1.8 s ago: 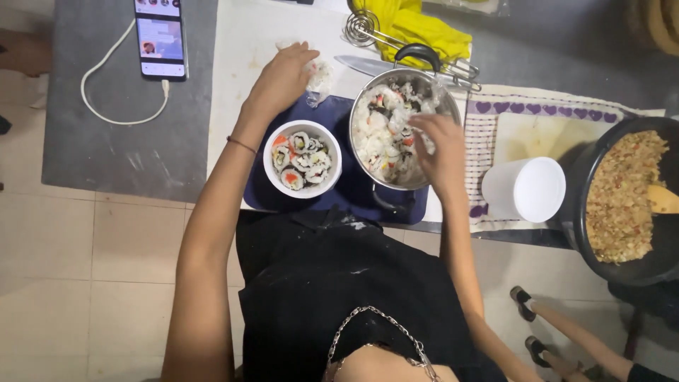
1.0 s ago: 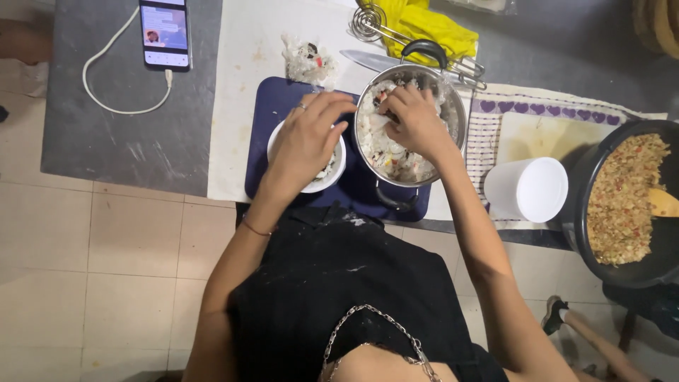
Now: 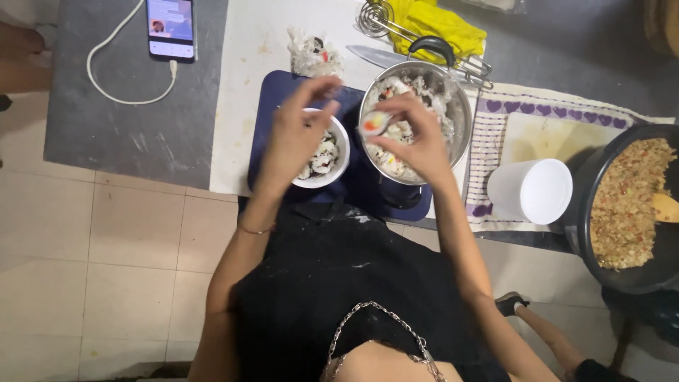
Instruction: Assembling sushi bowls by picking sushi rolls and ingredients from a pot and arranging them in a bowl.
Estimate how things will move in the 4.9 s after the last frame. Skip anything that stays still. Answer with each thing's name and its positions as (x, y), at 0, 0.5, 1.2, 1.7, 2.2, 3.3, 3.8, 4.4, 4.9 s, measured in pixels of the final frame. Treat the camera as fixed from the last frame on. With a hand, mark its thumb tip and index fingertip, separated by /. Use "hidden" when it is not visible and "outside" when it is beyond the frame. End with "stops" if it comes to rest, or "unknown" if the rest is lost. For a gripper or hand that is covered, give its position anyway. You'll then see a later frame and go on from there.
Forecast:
sushi slice with orange center: (372, 124) (314, 129) (326, 134) hidden hidden hidden hidden hidden hidden
sushi slice with salmon edge: hidden hidden hidden hidden (407, 82) (410, 94) (431, 90) (327, 149) (318, 150)
crumpled plastic wrap strip: hidden hidden hidden hidden hidden hidden (457, 91) (348, 142) (328, 162)
left hand: (336, 104)/(338, 80) (281, 144)/(288, 135) (285, 125)/(299, 117) (270, 92)/(280, 73) (260, 121)/(270, 110) (259, 128)/(270, 115) (278, 136)/(288, 125) (294, 140)/(323, 128) (288, 139)/(315, 123)
right hand: (365, 144)/(377, 105) (313, 145)/(316, 119) (341, 142)/(342, 138) (412, 91)/(423, 85) (383, 77)/(394, 65) (399, 95)/(401, 88) (444, 88)/(439, 90) (337, 147)/(339, 139) (325, 142)/(321, 143)

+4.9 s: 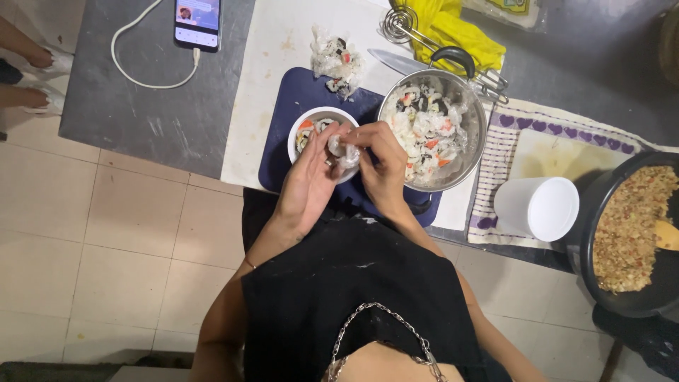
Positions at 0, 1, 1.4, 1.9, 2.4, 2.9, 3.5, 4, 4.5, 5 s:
sushi slice with pale green center: hidden hidden hidden hidden hidden hidden hidden (433, 135) (394, 140) (368, 144)
crumpled plastic wrap strip: (348, 159) (347, 160) (361, 151) (397, 133) (436, 131) (400, 87) hidden hidden hidden hidden
left hand: (312, 133)/(337, 120) (318, 135)/(340, 119) (321, 128)/(347, 108) (322, 126)/(346, 105) (338, 163)/(354, 133) (308, 151)/(319, 127) (295, 104)/(311, 85) (309, 87)/(317, 68) (376, 123)/(401, 114) (360, 122)/(384, 112)
right hand: (348, 140)/(344, 140) (349, 143)/(343, 144) (361, 131)/(353, 132) (381, 121)/(389, 117) (421, 119)/(427, 117) (384, 77)/(387, 77) (425, 115)/(416, 104) (422, 138)/(429, 130) (400, 143)/(412, 131) (365, 152)/(368, 133)

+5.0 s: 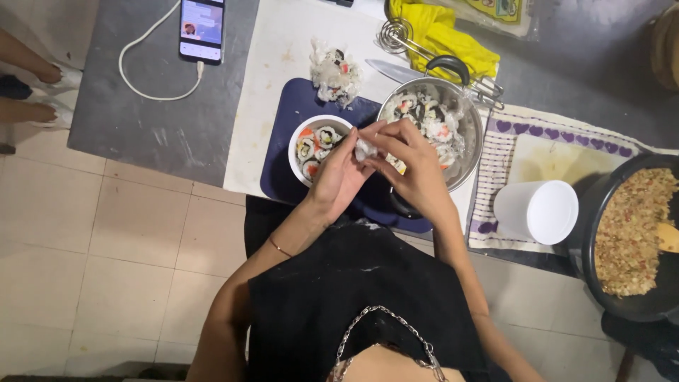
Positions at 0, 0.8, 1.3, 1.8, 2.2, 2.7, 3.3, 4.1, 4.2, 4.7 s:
sushi slice with pale green center: (365, 150) (363, 145) (356, 141) (333, 138) (331, 132) (343, 130) (346, 131) (328, 137) (323, 138) (321, 133)
small clear plastic wrap piece: hidden (382, 146) (392, 130) (370, 64) hidden hidden hidden hidden hidden hidden
tiny plastic wrap scrap: hidden hidden hidden hidden hidden hidden hidden (296, 107) (290, 107) (299, 93)
left hand: (357, 129)/(380, 119) (351, 126)/(378, 116) (345, 121)/(373, 110) (321, 122)/(342, 106) (309, 115)/(328, 96) (350, 136)/(340, 115) (344, 132)/(342, 130) (292, 106)/(284, 101) (284, 105)/(275, 102) (295, 90)/(289, 86)
right hand: (362, 158)/(364, 139) (371, 142)/(379, 144) (386, 126)/(401, 124) (368, 74)/(374, 48) (333, 147)/(337, 114) (340, 144)/(350, 111) (341, 148)/(349, 121) (332, 141)/(332, 122) (328, 139)/(322, 120) (336, 121)/(341, 115)

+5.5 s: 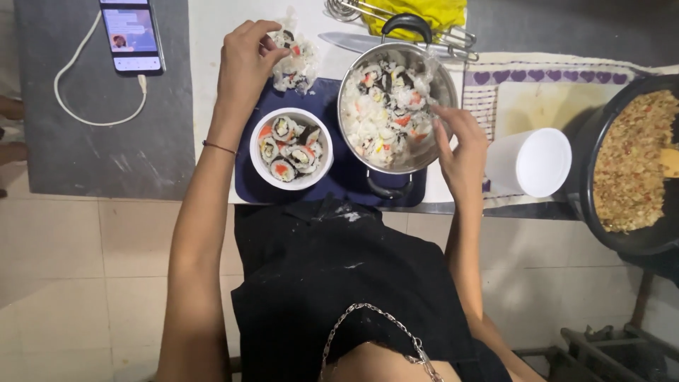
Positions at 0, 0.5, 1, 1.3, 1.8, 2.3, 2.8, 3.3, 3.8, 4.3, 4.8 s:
loose sushi slice with dark seaweed: hidden hidden (373, 144) (371, 143) (370, 143) (367, 145) (327, 144) (294, 125) stops
left hand: (287, 51)/(281, 27) (241, 88)/(244, 71) (216, 132)/(216, 113) (219, 135)/(220, 117) (213, 135)/(213, 117) (206, 135)/(207, 117) (213, 136)/(213, 118) (248, 143)/(254, 130) (251, 134)/(260, 123) (254, 137)/(263, 126) (317, 148)/(323, 113)
right hand: (436, 120)/(431, 109) (386, 138)/(378, 133) (371, 160)/(368, 137) (368, 163)/(365, 142) (370, 163)/(363, 145) (374, 161)/(367, 141) (327, 159)/(324, 132) (303, 144)/(292, 113) (359, 144)/(356, 126) (343, 133)/(346, 121) (370, 113)/(360, 103)

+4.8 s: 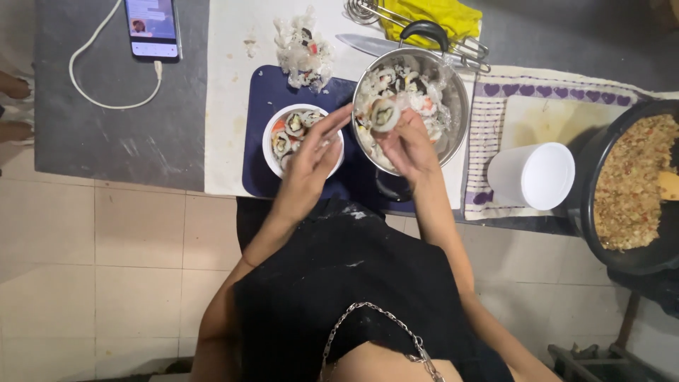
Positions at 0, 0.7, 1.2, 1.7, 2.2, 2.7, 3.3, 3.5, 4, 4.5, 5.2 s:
sushi slice with yellow filling: (384, 115) (315, 144) (315, 140) (314, 137) (317, 138) (329, 138) (307, 153) (291, 136) (291, 134) (290, 130) (290, 138)
crumpled clear plastic wrap: hidden (324, 165) (328, 160) (321, 165) (322, 168) (340, 156) (399, 146) (401, 146) (379, 61) (346, 63) (346, 63)
left hand: (341, 143)/(348, 109) (291, 126)/(326, 105) (296, 126)/(327, 104) (298, 127)/(326, 101) (298, 126)/(325, 99) (315, 139)/(328, 115) (310, 163)/(305, 129) (296, 147)/(284, 117) (290, 140)/(286, 122) (283, 142)/(280, 126) (297, 140)/(297, 126)
right hand: (389, 114)/(379, 103) (315, 150)/(320, 138) (322, 143)/(324, 143) (319, 145)/(322, 143) (332, 142)/(327, 140) (349, 130)/(353, 132) (382, 123)/(392, 125) (385, 126)/(394, 127) (373, 52)/(370, 56) (392, 87)/(385, 83) (379, 134)/(381, 128)

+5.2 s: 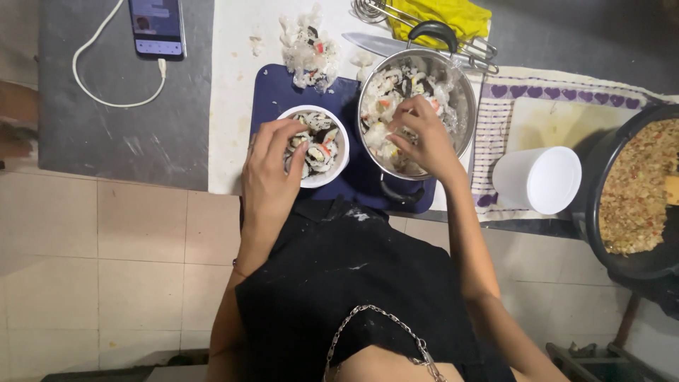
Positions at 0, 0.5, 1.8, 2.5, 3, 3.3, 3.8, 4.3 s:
sushi slice with yellow edge: hidden (434, 118) (367, 128) (340, 142) (344, 141) (346, 138) stops
crumpled clear plastic wrap: hidden hidden (377, 132) (361, 148) (370, 150) (373, 132) (374, 130) (366, 134)
left hand: (305, 144)/(306, 129) (341, 150)/(347, 134) (331, 137)/(353, 111) (314, 133)/(345, 109) (319, 133)/(349, 111) stops
right hand: (387, 137)/(389, 131) (421, 107)/(433, 94) (372, 140)/(374, 112) (345, 147)/(350, 146) (355, 143)/(359, 135) (366, 129)/(361, 120) (354, 128)/(358, 121) (360, 126)/(358, 126)

